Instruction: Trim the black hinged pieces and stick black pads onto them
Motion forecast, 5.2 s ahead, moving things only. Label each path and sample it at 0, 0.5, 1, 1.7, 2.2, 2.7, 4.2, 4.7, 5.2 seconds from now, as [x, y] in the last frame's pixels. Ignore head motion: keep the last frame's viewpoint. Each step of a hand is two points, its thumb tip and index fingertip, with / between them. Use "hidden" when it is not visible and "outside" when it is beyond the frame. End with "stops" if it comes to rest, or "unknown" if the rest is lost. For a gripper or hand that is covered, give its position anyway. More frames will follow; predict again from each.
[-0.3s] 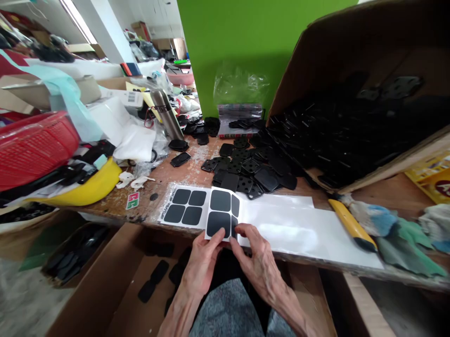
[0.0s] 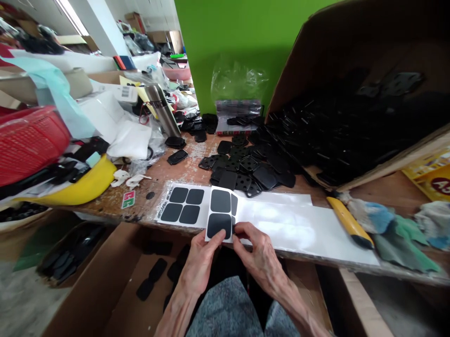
white backing sheet with black pads: [222, 215] [214, 214] stops
black square pad: [233, 227] [248, 219] [226, 224] [260, 225] [303, 204] [260, 211] [263, 243] [258, 243] [256, 242]
black hinged plastic piece: [236, 181] [236, 181] [236, 181] [232, 179] [243, 196] [251, 208] [253, 220] stops
left hand: [225, 232]/[228, 224] [210, 227]/[208, 226] [229, 222]/[228, 216] [231, 184]/[221, 171] [227, 193]/[233, 190] [250, 201]/[238, 188] [242, 205]/[262, 210] [242, 206]/[260, 209] [240, 206]/[258, 209]
right hand: [236, 238]/[231, 232] [262, 219]/[257, 222] [238, 241]/[232, 229] [277, 222]/[275, 226] [315, 208]/[311, 209] [274, 214]/[272, 214] [284, 242]/[278, 245] [278, 242]/[275, 247] [275, 241]/[272, 246]

